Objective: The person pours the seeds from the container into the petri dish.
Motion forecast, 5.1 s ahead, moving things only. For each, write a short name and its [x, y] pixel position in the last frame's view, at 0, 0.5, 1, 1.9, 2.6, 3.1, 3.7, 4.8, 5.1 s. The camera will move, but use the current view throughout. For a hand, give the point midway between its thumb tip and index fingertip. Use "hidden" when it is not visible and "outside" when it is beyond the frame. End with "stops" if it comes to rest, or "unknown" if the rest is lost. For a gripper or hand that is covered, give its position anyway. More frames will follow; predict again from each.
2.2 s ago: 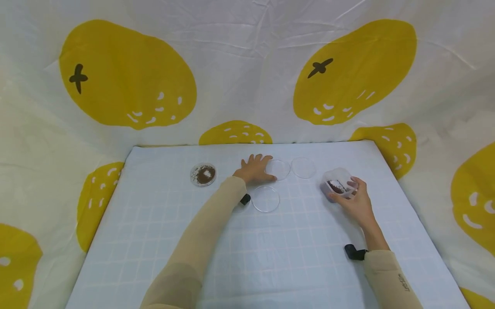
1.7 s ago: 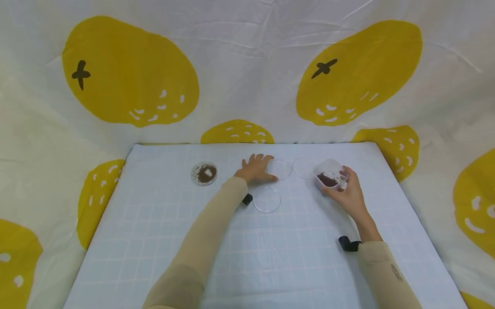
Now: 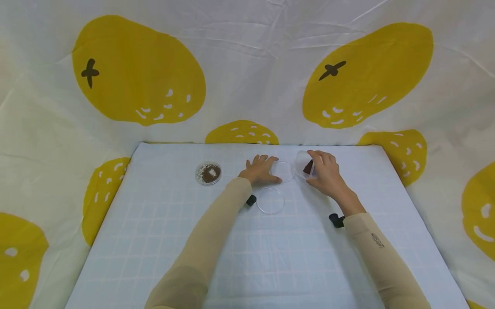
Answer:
right hand: [309, 167] [305, 165] [302, 164] [302, 162] [301, 163] [301, 163] [300, 163] [304, 164] [307, 163]

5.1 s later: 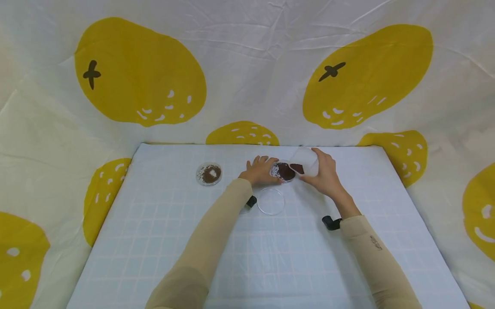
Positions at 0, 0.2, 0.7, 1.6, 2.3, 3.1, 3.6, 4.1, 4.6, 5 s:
clear plastic seed container: [303, 163] [307, 164] [312, 166] [327, 175] [352, 181] [360, 185] stops
right hand: [307, 164] [310, 165] [315, 165] [337, 175] [360, 184] [369, 188] [372, 187] [376, 174] [355, 163] [332, 161]

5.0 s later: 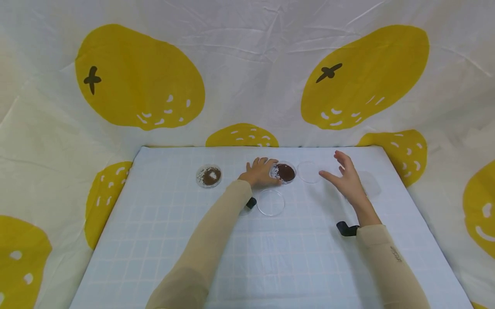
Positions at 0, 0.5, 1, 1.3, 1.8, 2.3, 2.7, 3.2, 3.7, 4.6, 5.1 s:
clear petri dish lid: [310, 172] [310, 172] [310, 172] [310, 172] [310, 173] [309, 176] [309, 178] [309, 177] [308, 174] [297, 168] [295, 167]
right hand: [330, 161] [318, 168] [316, 174] [316, 174] [315, 175] [315, 178] [315, 178] [314, 176] [308, 172] [294, 165] [291, 165]

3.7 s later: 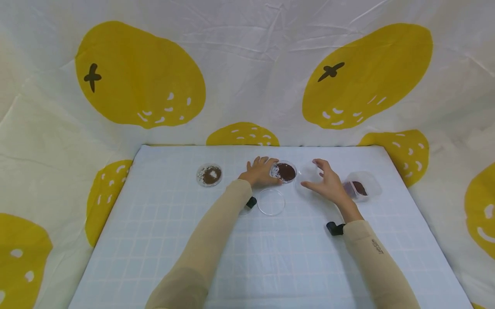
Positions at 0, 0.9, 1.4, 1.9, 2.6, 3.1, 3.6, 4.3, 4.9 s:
clear petri dish lid: [309, 173] [298, 168] [296, 166] [290, 166] [283, 168] [282, 170] stops
right hand: [309, 172] [295, 164] [292, 165] [289, 165] [282, 167] [280, 168] [279, 169] [288, 168] [302, 177]

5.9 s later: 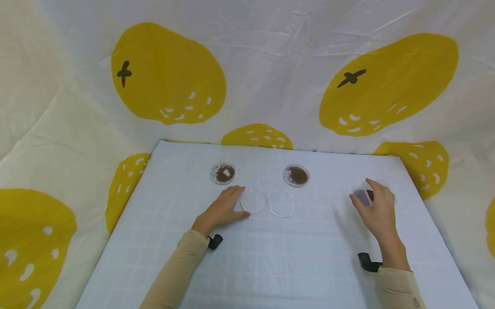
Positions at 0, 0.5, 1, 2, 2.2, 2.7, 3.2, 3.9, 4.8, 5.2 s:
clear plastic seed container: [374, 195] [373, 195] [374, 195] [369, 194] [363, 193] [350, 190] [336, 188] [316, 190] [294, 188] [285, 187]
right hand: [362, 190] [379, 195] [382, 197] [379, 197] [372, 195] [359, 192] [343, 190] [320, 194] [296, 193] [288, 192]

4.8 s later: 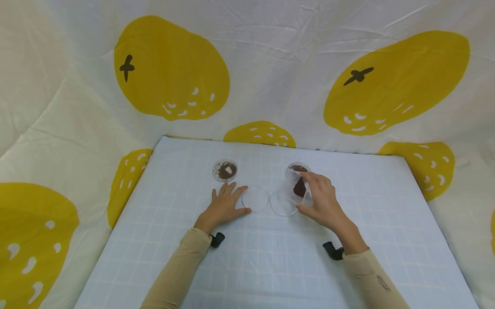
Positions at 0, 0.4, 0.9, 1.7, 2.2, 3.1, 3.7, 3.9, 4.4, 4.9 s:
clear plastic seed container: [297, 187] [288, 186] [280, 187] [274, 186] [272, 184] [268, 184] stops
right hand: [299, 192] [291, 191] [282, 191] [276, 191] [273, 191] [269, 191] stops

